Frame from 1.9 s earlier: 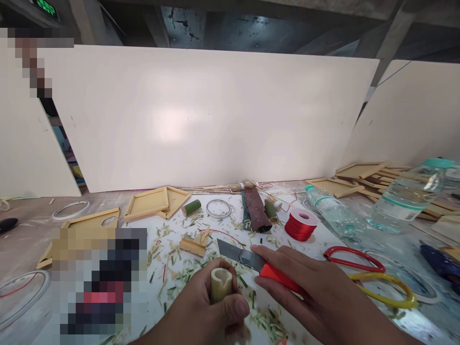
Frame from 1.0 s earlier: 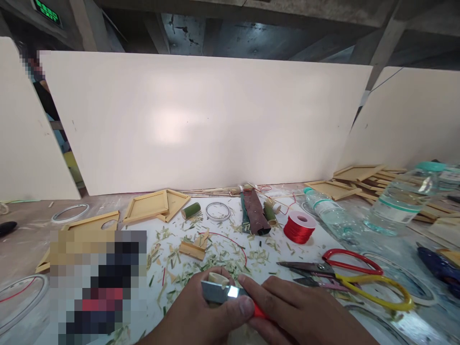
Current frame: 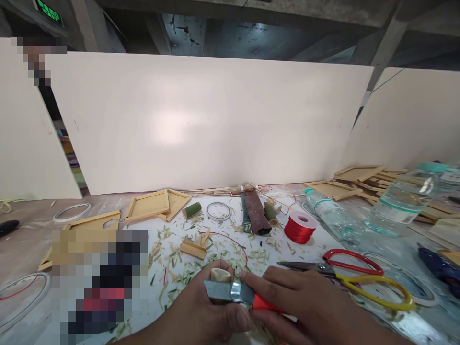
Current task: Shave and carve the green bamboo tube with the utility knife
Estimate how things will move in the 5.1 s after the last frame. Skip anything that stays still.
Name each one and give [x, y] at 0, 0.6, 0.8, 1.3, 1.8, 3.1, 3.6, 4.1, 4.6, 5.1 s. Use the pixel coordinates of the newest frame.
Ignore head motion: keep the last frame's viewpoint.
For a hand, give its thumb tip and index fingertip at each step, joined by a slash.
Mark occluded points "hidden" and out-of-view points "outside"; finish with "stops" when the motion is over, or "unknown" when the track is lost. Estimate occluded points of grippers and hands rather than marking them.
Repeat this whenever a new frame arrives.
short green bamboo tube: [221, 278] [219, 286] [221, 292] [223, 283] [218, 291] [220, 288] [221, 281] [221, 286] [224, 274] [224, 288]
red utility knife: [257, 301] [259, 281] [258, 289] [257, 307] [256, 293] [261, 280] [256, 307] [264, 275] [263, 271] [258, 284]
left hand: [253, 312]/[232, 285] [252, 289]/[234, 296] [257, 307]/[245, 289] [256, 320]/[242, 293] [252, 282]/[237, 302] [253, 283]/[235, 298] [257, 315]/[237, 289] [254, 293]/[236, 289] [241, 276]/[243, 282] [256, 309]/[235, 301]
right hand: [252, 307]/[235, 279] [262, 286]/[241, 259] [258, 298]/[237, 267] [253, 321]/[232, 286] [263, 298]/[241, 270] [270, 290]/[249, 256] [254, 319]/[231, 282] [266, 282]/[248, 249] [264, 272]/[245, 249] [256, 290]/[239, 264]

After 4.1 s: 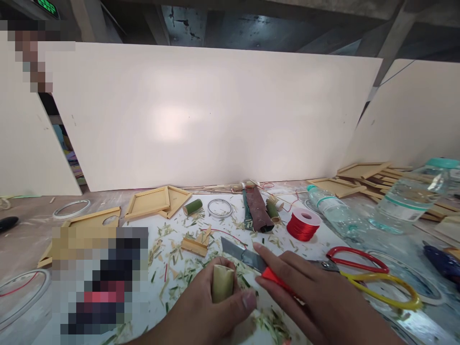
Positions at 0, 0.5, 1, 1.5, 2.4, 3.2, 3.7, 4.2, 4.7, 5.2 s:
short green bamboo tube: [223, 285] [226, 272] [225, 286] [227, 277] [231, 278] [226, 278] [223, 283] [225, 272] [225, 273] [224, 286]
red utility knife: [267, 273] [266, 269] [260, 282] [261, 304] [267, 262] [260, 304] [273, 257] [260, 297] [260, 300] [264, 281]
left hand: [257, 292]/[238, 287] [244, 275]/[246, 280] [259, 309]/[237, 299] [260, 294]/[243, 290] [252, 285]/[246, 282] [261, 308]/[243, 292] [256, 284]/[236, 295] [263, 299]/[243, 295] [265, 299]/[245, 293] [259, 289]/[244, 290]
right hand: [269, 281]/[250, 247] [267, 270]/[247, 246] [259, 288]/[240, 262] [259, 314]/[233, 276] [264, 265]/[247, 239] [259, 313]/[238, 283] [274, 265]/[257, 237] [257, 307]/[237, 279] [259, 305]/[241, 272] [264, 285]/[245, 259]

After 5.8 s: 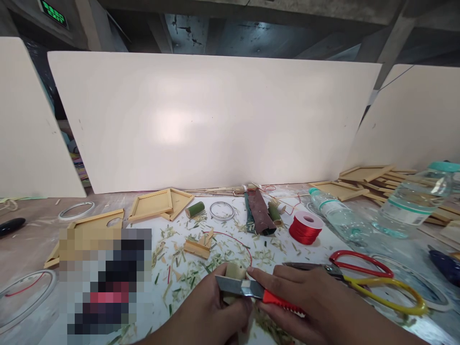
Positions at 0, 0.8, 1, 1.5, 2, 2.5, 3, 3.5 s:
short green bamboo tube: [232, 274] [229, 279] [230, 273] [232, 286] [217, 272] [252, 295] [228, 260] [224, 259]
red utility knife: [267, 296] [272, 267] [263, 296] [272, 251] [262, 281] [272, 273] [248, 251] [246, 251]
left hand: [257, 293]/[247, 294] [252, 291]/[247, 288] [249, 294]/[247, 297] [261, 287]/[249, 295] [236, 255]/[234, 276] [268, 303]/[270, 299] [233, 257]/[226, 251] [231, 258]/[236, 269]
right hand: [262, 299]/[242, 275] [266, 270]/[251, 244] [254, 307]/[245, 289] [268, 251]/[257, 237] [255, 289]/[247, 273] [261, 243]/[253, 270] [229, 254]/[228, 251] [229, 249]/[232, 258]

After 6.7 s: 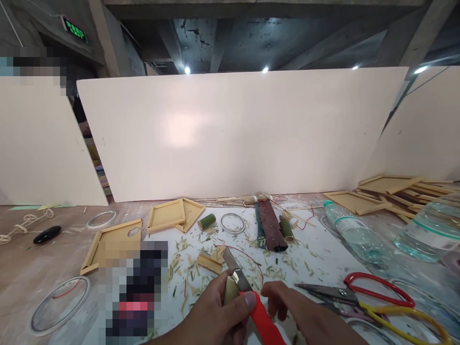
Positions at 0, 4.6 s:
short green bamboo tube: [231, 291] [235, 302]
red utility knife: [257, 309] [269, 312]
left hand: [258, 290]/[250, 294] [271, 299]/[260, 299]

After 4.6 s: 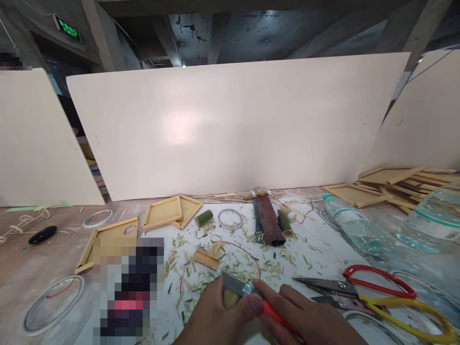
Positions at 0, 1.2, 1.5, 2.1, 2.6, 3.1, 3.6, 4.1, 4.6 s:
short green bamboo tube: [230, 298] [232, 293] [232, 291] [239, 282] [235, 299] [237, 286] [236, 298] [240, 303] [236, 295]
red utility knife: [266, 307] [272, 287] [276, 280] [274, 278] [272, 301] [269, 312] [275, 300] [275, 286] [274, 313]
left hand: [266, 294]/[256, 294] [260, 288]/[245, 302] [261, 293]/[244, 301] [245, 279]/[250, 287] [267, 309]/[252, 308] [265, 305]/[248, 317] [269, 308]/[251, 309] [274, 328]/[251, 319] [271, 316]/[253, 313]
right hand: [270, 314]/[249, 283] [272, 290]/[257, 265] [271, 283]/[262, 266] [274, 286]/[263, 268] [270, 305]/[255, 291] [269, 319]/[248, 290] [267, 308]/[252, 282] [273, 286]/[262, 268] [267, 313]/[256, 305]

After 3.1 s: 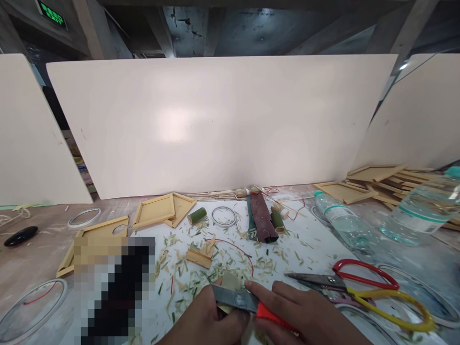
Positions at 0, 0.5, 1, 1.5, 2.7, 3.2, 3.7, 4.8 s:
short green bamboo tube: [229, 285] [229, 298] [232, 303] [228, 294] hidden hidden [225, 294] [228, 288]
red utility knife: [262, 310] [267, 298] [267, 283] [266, 311] [267, 287] [270, 276] [273, 264] [275, 258]
left hand: [257, 304]/[240, 316] [261, 307]/[243, 308] [266, 327]/[243, 318] [263, 315]/[245, 312] unknown
right hand: [261, 317]/[241, 288] [259, 307]/[245, 280] [265, 284]/[255, 265] [259, 311]/[249, 304] [262, 283]/[264, 285] unknown

